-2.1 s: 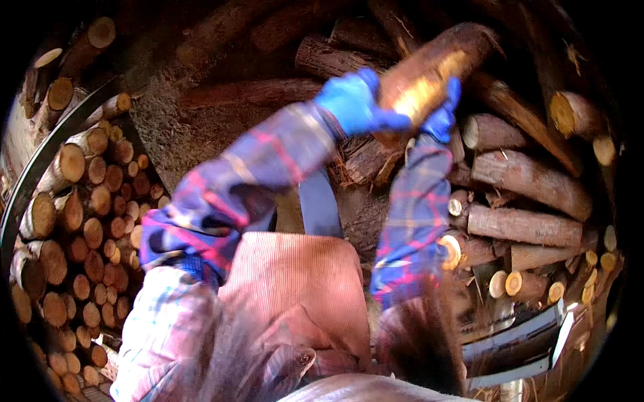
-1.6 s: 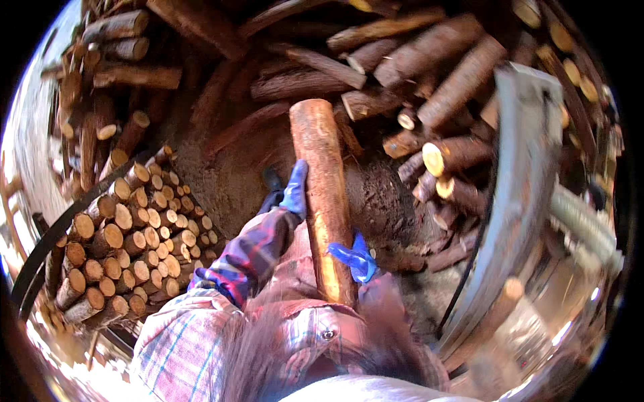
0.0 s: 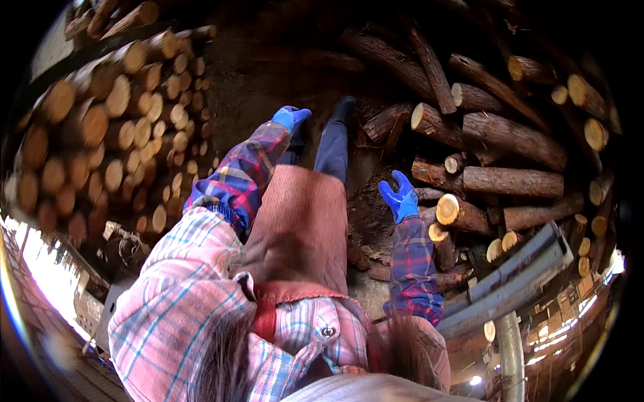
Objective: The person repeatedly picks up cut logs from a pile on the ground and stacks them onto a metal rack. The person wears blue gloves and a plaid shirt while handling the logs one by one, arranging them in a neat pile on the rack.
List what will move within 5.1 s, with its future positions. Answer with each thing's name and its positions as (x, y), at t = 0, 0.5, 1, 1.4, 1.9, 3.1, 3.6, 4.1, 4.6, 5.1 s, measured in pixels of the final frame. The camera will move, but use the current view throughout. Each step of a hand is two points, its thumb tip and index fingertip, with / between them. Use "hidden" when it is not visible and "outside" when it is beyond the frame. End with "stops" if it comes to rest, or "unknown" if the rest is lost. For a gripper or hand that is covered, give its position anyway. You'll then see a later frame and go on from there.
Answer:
log with rough flaky bark: (307, 58) (307, 58) (301, 106) (400, 275) (466, 356) (446, 338) (410, 386) hidden hidden hidden
slim reddish-brown log: (433, 68) (427, 56) (400, 145) (401, 349) (420, 395) outside outside (423, 381) outside outside
left hand: (309, 111)/(299, 108) (282, 73)/(283, 55) (289, 124)/(291, 124) (353, 262)/(381, 245) (482, 364)/(493, 359) (426, 382)/(448, 378) (433, 391)/(458, 386) (268, 267)/(264, 258) (246, 257)/(247, 250) (234, 266)/(235, 264)
right hand: (380, 183)/(394, 171) (429, 68)/(445, 54) (388, 174)/(388, 165) (371, 307)/(394, 292) (402, 376)/(418, 365) (426, 327)/(446, 331) (431, 366)/(454, 361) (491, 278)/(511, 280) (331, 266)/(342, 251) (181, 216)/(177, 195)

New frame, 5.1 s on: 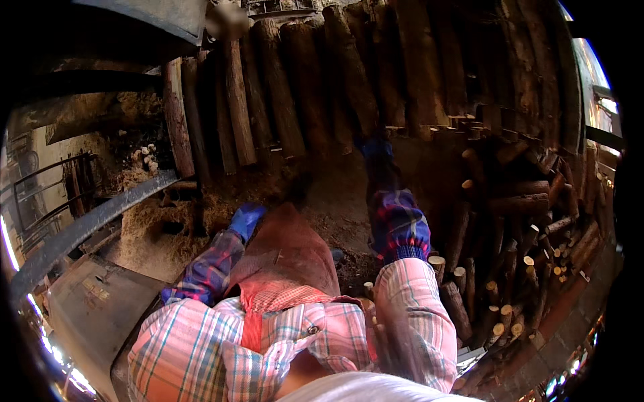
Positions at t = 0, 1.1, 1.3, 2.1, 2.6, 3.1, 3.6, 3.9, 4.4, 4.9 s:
slim log with rough brown bark: (350, 70) outside outside (416, 397) outside outside outside outside outside hidden
long greenish-barked log: hidden hidden hidden hidden (245, 12) (246, 4) (311, 25) (525, 334) outside outside
left hand: (264, 209)/(266, 208) outside/(451, 401) (430, 386)/(451, 363) (295, 178)/(289, 183) (267, 106)/(266, 101) (269, 64)/(272, 68) (267, 91)/(307, 135) (392, 309)/(396, 303) (355, 396)/(356, 386) (418, 334)/(422, 317)
right hand: (357, 134)/(375, 126) (426, 397)/(435, 398) outside (440, 370)/(449, 372) (428, 300)/(438, 297) (342, 240)/(359, 238) (307, 55)/(312, 47) (474, 293)/(482, 275) (373, 395)/(358, 392) outside

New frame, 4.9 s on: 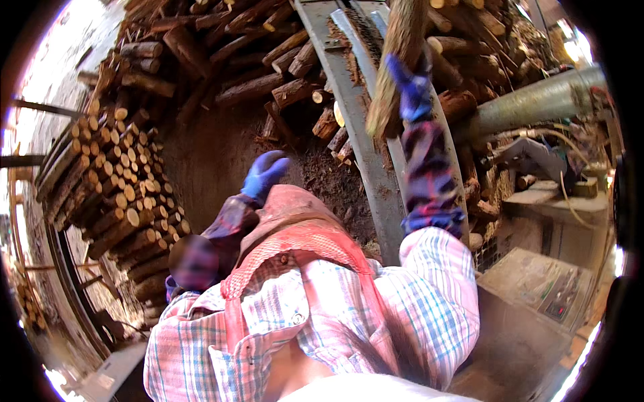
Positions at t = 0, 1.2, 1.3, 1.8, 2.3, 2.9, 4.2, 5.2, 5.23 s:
long greenish-barked log: (399, 60) (342, 152) (342, 152) (342, 152) hidden hidden hidden hidden hidden
thick pale tan log: hidden hidden hidden (126, 223) (163, 245) (233, 179) (392, 63) hidden hidden
left hand: (285, 164)/(284, 156) (206, 265)/(213, 267) (206, 262)/(212, 262) (156, 238)/(161, 236) (168, 245)/(173, 235) (234, 183)/(246, 175) (218, 213)/(222, 214) (122, 232)/(124, 225) (127, 236)/(129, 229)
right hand: (391, 61)/(412, 43) (309, 238)/(311, 241) (313, 217)/(317, 223) (291, 234)/(295, 236) (228, 213)/(229, 208) (246, 201)/(245, 175) (228, 154)/(226, 135) (135, 212)/(143, 214) (135, 216)/(144, 218)

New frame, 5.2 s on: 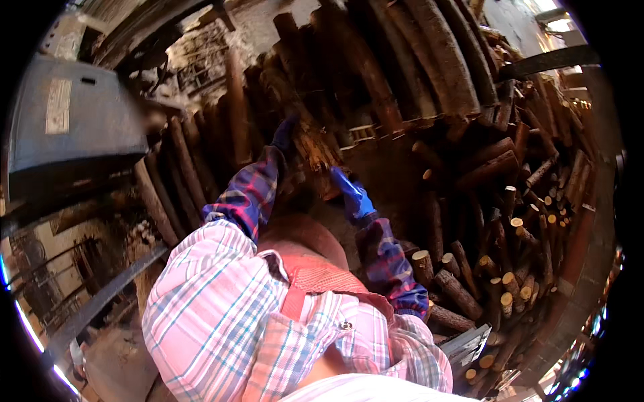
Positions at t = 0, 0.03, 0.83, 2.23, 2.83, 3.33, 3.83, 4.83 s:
thick log with shaggy peeling bark: (302, 126) (300, 136) (345, 311) (408, 391) (432, 384) (432, 384) (432, 384) hidden
straight brown log: hidden hidden hidden hidden (315, 109) (293, 143) (388, 311) (440, 376)
left hand: (297, 112)/(306, 110) (292, 121)/(301, 118) (333, 280)/(364, 302) (282, 247)/(278, 234) (245, 237)/(246, 238) (236, 201)/(236, 203) (394, 289)/(389, 290) (326, 269)/(319, 268)
right hand: (336, 173)/(330, 173) (332, 178)/(326, 179) (391, 314)/(395, 290) (409, 380)/(419, 383) (314, 199)/(344, 180) (304, 205)/(300, 199) (345, 332)/(351, 314) (414, 379)/(418, 381)

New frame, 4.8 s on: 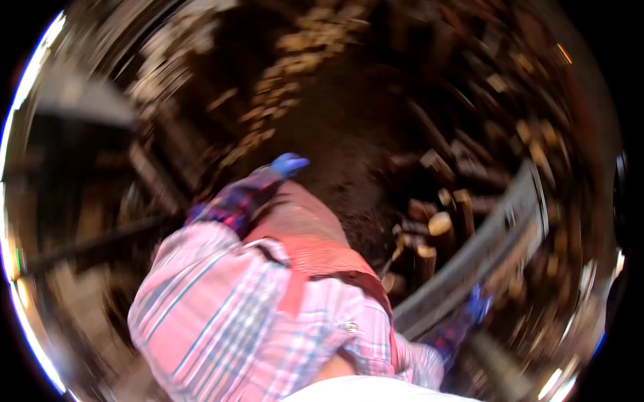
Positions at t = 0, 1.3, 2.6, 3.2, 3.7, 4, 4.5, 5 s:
red-brown barked log: hidden (201, 60) (506, 267) (494, 234) (494, 234) (494, 234) (468, 311) (450, 327)
slim light brown log: (200, 79) (200, 79) (200, 79) (200, 79) (196, 80) (239, 70) (467, 241) (450, 312)
left hand: (307, 164)/(302, 169) (240, 100)/(246, 101) (326, 179)/(319, 167) (220, 102)/(219, 109) (192, 82)/(200, 80) (229, 83)/(256, 85) (436, 261)/(445, 245) (425, 313)/(428, 302)
right hand: (481, 281)/(489, 286) (292, 130)/(288, 131) (487, 275)/(506, 274) (396, 190)/(411, 188) (329, 207)/(339, 206) (355, 174)/(371, 175) (432, 324)/(449, 335) (411, 338)/(426, 350)

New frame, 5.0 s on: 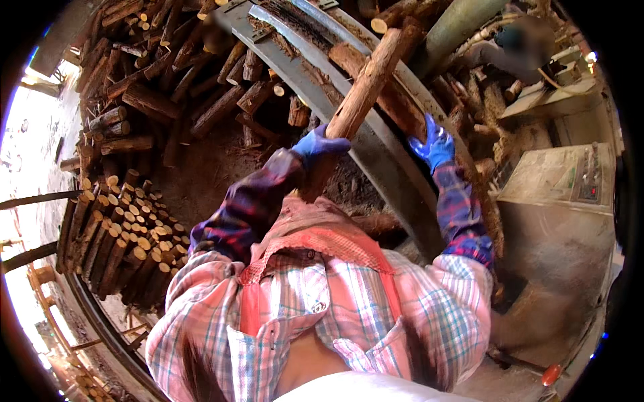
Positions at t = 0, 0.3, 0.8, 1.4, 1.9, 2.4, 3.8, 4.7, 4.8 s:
red-brown barked log: (387, 95) (405, 117) hidden hidden hidden hidden hidden hidden hidden
slim light brown log: (354, 106) (329, 85) (286, 41) (319, 36) hidden hidden hidden hidden hidden
thin grey-brown log: hidden hidden hidden (221, 345) (221, 345) (216, 338) (306, 19) hidden hidden
left hand: (352, 141)/(348, 132) (325, 122)/(333, 101) (258, 60)/(237, 42) (250, 280)/(256, 282) (241, 324)/(249, 315) (232, 341)/(226, 329) (259, 216)/(254, 207) (232, 317)/(240, 322) (231, 328)/(241, 336)
right hand: (411, 139)/(430, 116) (329, 143)/(327, 126) (299, 72)/(302, 46) (317, 66)/(315, 44) (228, 245)/(225, 239) (231, 244)/(229, 240) (307, 31)/(322, 14) (241, 218)/(241, 207) (236, 244)/(234, 233)

